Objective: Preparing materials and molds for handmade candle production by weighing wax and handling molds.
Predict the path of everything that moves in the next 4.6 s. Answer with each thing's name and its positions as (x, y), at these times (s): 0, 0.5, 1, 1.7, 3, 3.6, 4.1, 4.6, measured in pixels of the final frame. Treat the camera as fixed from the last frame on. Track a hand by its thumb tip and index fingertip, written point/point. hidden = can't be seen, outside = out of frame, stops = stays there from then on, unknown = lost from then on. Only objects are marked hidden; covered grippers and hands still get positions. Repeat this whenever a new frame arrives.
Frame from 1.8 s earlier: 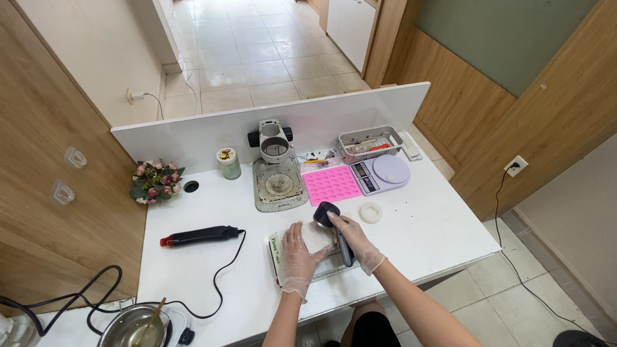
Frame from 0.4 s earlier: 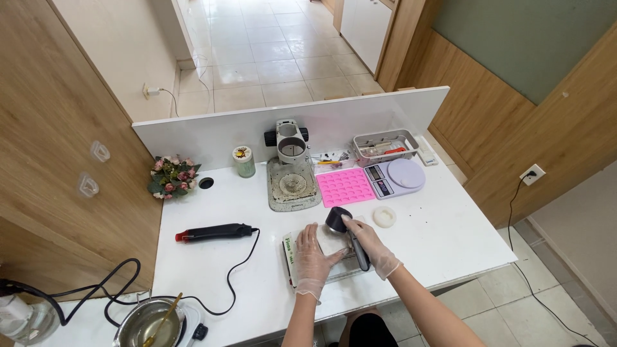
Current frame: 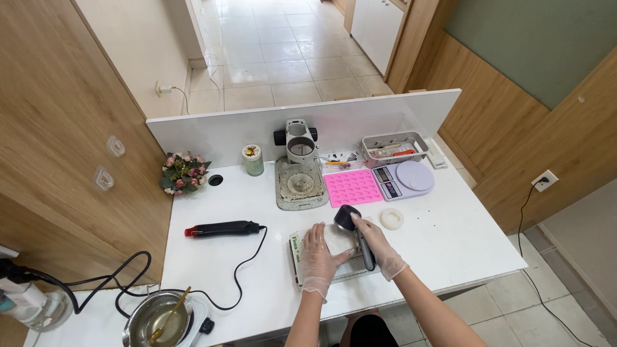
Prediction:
black handheld tool with round head: (357, 232) (357, 232) (356, 235) (354, 235) (356, 235) (352, 241) (355, 244) (356, 246)
right hand: (354, 217)/(352, 229) (354, 217)/(350, 228) (353, 220)/(351, 232) (351, 219)/(349, 229) (352, 220)/(348, 232) (348, 227)/(345, 233) (349, 237)/(348, 235) (349, 240)/(351, 237)

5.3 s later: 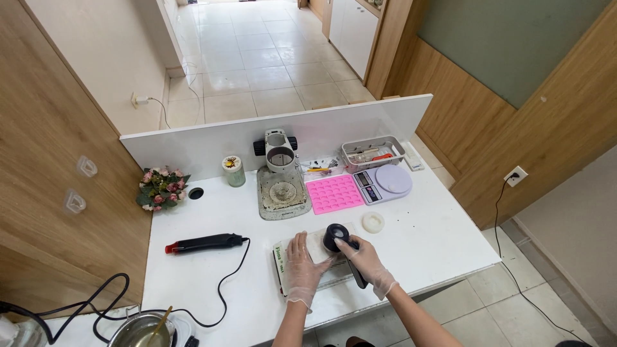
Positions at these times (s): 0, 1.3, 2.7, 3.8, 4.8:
black handheld tool with round head: (344, 251) (338, 260) (324, 249) (321, 243) (326, 245)
left hand: (333, 260)/(304, 232) (329, 267)/(304, 233) (300, 262)/(295, 246) (326, 265)/(298, 236) (326, 260)/(302, 235)
right hand: (338, 242)/(341, 244) (335, 259)/(335, 255) (319, 252)/(329, 253) (314, 244)/(323, 248) (314, 249)/(326, 254)

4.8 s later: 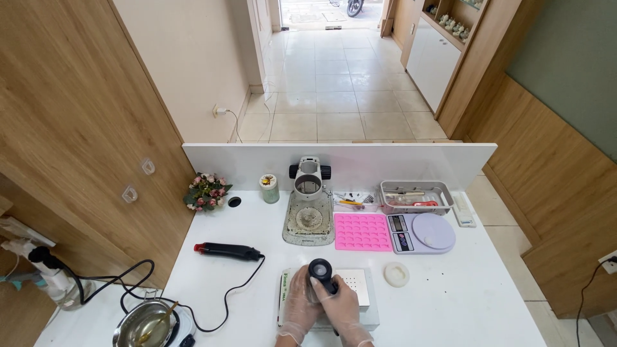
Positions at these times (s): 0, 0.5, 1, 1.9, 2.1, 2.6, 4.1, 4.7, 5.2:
black handheld tool with round head: (327, 282) (329, 285) (331, 277) (337, 282) (335, 282) (328, 282) (331, 288) (333, 296) (343, 293)
right hand: (312, 284)/(326, 291) (318, 286)/(330, 291) (319, 278)/(330, 283) (325, 278)/(337, 288) (322, 282)/(334, 290) (315, 279)/(328, 287) (323, 286)/(334, 290) (325, 300)/(334, 299) (330, 297)/(342, 300)

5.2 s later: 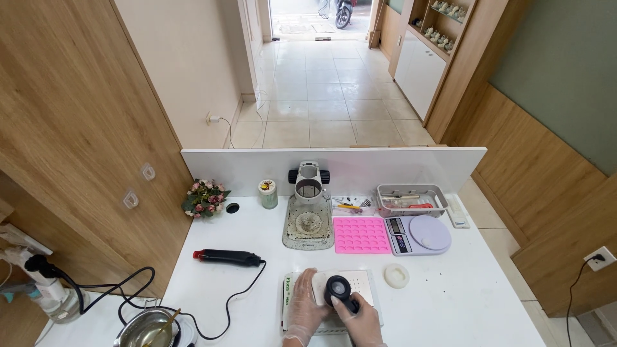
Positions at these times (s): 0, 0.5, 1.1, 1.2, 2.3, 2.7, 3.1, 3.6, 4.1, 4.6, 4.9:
black handheld tool with round head: (345, 298) (348, 293) (348, 290) (346, 291) (333, 292) (333, 294) (339, 289) (335, 296) (340, 293) stops
right hand: (333, 302)/(344, 305) (335, 293)/(346, 299) (335, 290)/(347, 296) (334, 292)/(346, 297) (323, 289)/(335, 297) (325, 290)/(336, 297) (330, 285)/(339, 293) (326, 292)/(336, 300) stops

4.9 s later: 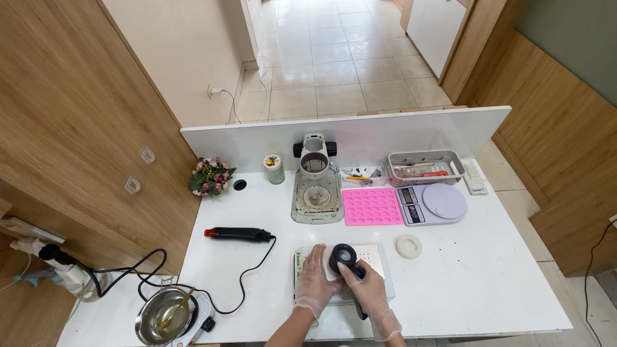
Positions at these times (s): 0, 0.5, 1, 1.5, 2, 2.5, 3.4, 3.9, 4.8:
left hand: (344, 281)/(321, 245) (345, 285)/(317, 246) (343, 285)/(318, 244) (342, 281)/(316, 242) (346, 282)/(316, 244) (348, 287)/(322, 248) (353, 291)/(306, 260) (353, 295)/(325, 270) (355, 300)/(329, 274)
right hand: (341, 267)/(349, 271) (346, 267)/(349, 273) (349, 270)/(351, 274) (340, 262)/(347, 270) (343, 260)/(349, 268) (344, 264)/(352, 270) (351, 252)/(351, 263) (357, 245)/(354, 265) (360, 244)/(357, 262)

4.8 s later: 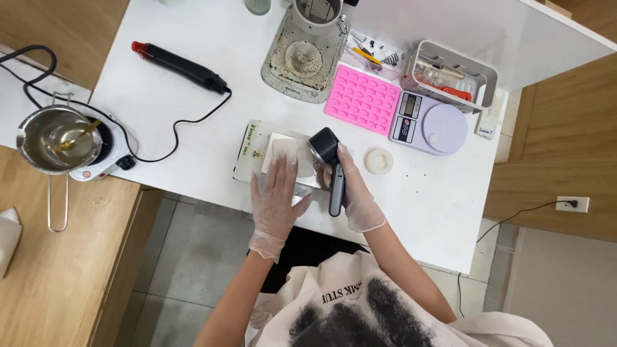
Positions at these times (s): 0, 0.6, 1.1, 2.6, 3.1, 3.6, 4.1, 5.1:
black handheld tool with round head: (333, 165) (333, 169) (330, 162) (316, 160) (318, 165) (314, 167) (320, 158) (329, 138)
left hand: (310, 194)/(294, 161) (323, 194)/(297, 147) (324, 189)/(294, 142) (300, 177)/(292, 132) (322, 183)/(283, 132) (320, 178)/(279, 134) (320, 178)/(292, 127) (319, 176)/(285, 123)
right hand: (343, 146)/(330, 164) (345, 147)/(331, 172) (335, 142)/(325, 163) (309, 178)/(313, 162) (308, 171)/(316, 160) (308, 167)/(314, 161) (314, 158)/(316, 152) (316, 144)/(316, 141)

